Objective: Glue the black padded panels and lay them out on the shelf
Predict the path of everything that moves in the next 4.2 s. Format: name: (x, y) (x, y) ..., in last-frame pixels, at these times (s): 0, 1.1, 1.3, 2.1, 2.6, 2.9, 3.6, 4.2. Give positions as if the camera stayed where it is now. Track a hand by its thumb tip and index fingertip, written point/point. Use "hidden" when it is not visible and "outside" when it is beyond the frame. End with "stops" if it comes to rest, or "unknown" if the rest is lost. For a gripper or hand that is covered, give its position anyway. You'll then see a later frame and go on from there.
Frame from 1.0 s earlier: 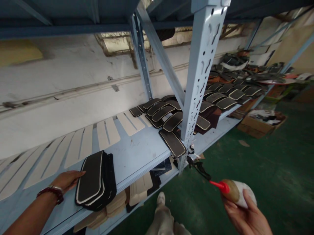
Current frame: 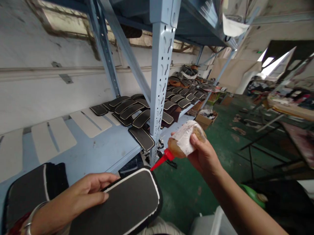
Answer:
glue bottle with red nozzle: (184, 140) (177, 143) (176, 145) (178, 141) (177, 142) (173, 146) (165, 158) (160, 169)
black padded panel with white edge: (118, 206) (116, 199) (113, 198) (116, 186) (120, 183) (120, 183) (118, 186) (118, 180)
left hand: (115, 197)/(124, 184) (112, 187)/(124, 177) (110, 186)/(122, 175) (111, 178)/(118, 166) (118, 176)/(120, 166) (119, 174)/(121, 165) (120, 170)/(121, 164) (116, 166)/(116, 160)
right hand: (191, 135)/(185, 126) (182, 138)/(178, 130) (181, 139)/(177, 132) (182, 135)/(180, 133) (180, 137)/(180, 135) (177, 140)/(177, 137) (170, 152)/(168, 148) (166, 164)/(165, 152)

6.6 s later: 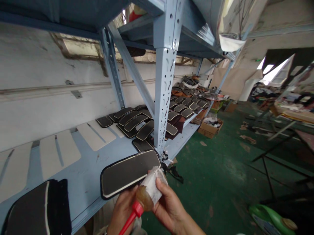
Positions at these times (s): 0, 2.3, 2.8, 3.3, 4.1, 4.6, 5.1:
glue bottle with red nozzle: (150, 191) (184, 171) (187, 173) (192, 171) (187, 187) (183, 203) (178, 198)
black padded panel with white edge: (130, 172) hidden (118, 221) (128, 218) (135, 220) (135, 208) (138, 198)
right hand: (158, 180)/(151, 176) (189, 166)/(186, 157) (192, 166)/(191, 161) (197, 166)/(197, 162) (193, 184)/(191, 171) (192, 202)/(188, 181) (184, 185)/(180, 181)

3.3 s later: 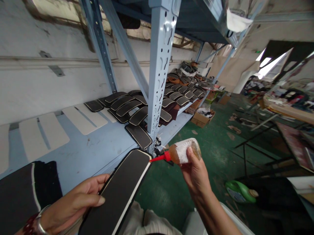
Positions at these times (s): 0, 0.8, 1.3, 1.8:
glue bottle with red nozzle: (183, 152) (177, 166) (172, 179) (167, 175)
black padded panel with white edge: (118, 193) (125, 194) (126, 185) (128, 176)
left hand: (108, 199)/(123, 178) (119, 189)/(128, 173) (122, 182)/(126, 172) (125, 177)/(127, 167)
right hand: (187, 147)/(188, 144) (182, 163)/(182, 152) (180, 177)/(178, 161) (174, 165)/(170, 161)

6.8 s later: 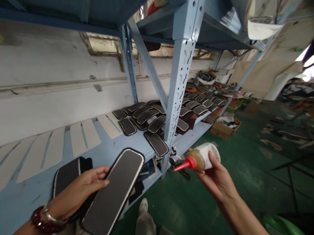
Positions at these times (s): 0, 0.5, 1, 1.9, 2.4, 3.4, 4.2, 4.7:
glue bottle with red nozzle: (203, 157) (200, 153) (191, 153) (195, 162) (201, 158) (191, 172) (184, 194) (199, 182)
black padded panel with white edge: hidden (137, 209) (132, 213) (131, 204) (135, 197) (137, 198) (135, 192) (139, 176)
right hand: (206, 152)/(203, 148) (206, 148)/(199, 139) (196, 149)/(193, 141) (202, 159)/(196, 148) (206, 153)/(204, 150) (197, 167)/(194, 161) (193, 192)/(189, 171) (208, 182)/(209, 166)

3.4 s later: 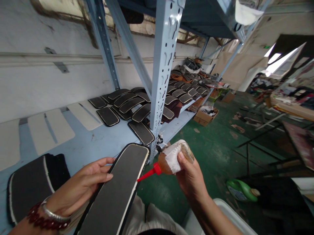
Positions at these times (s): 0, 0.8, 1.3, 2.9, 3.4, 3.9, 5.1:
glue bottle with red nozzle: (174, 158) (165, 180) (181, 166) hidden (154, 166) (154, 175) (182, 145)
black padded panel with white edge: (117, 191) (115, 185) (120, 168) hidden (135, 144) (127, 166) (115, 186)
left hand: (117, 177)/(118, 162) (113, 169)/(112, 158) (107, 168)/(106, 158) unknown
right hand: (180, 153)/(177, 147) (174, 177)/(172, 157) (189, 165)/(191, 151) unknown

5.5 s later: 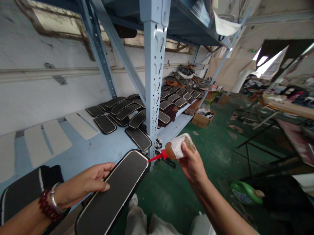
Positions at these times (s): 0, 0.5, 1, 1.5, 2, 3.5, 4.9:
glue bottle with red nozzle: (178, 148) (178, 153) (173, 160) (164, 172) (160, 186) (151, 172) (161, 156)
black padded panel with white edge: (114, 193) (117, 194) (117, 195) (116, 195) (115, 186) (125, 178) (124, 165)
left hand: (113, 189)/(126, 174) (117, 188)/(128, 174) (119, 183)/(128, 170) (118, 179)/(125, 166) (115, 174)/(118, 166) (124, 170)/(125, 162) (120, 164)/(120, 157)
right hand: (182, 143)/(181, 139) (183, 148)/(182, 144) (179, 155)/(178, 149) (171, 168)/(171, 155) (166, 189)/(167, 162) (160, 161)/(158, 153) (163, 149)/(163, 149)

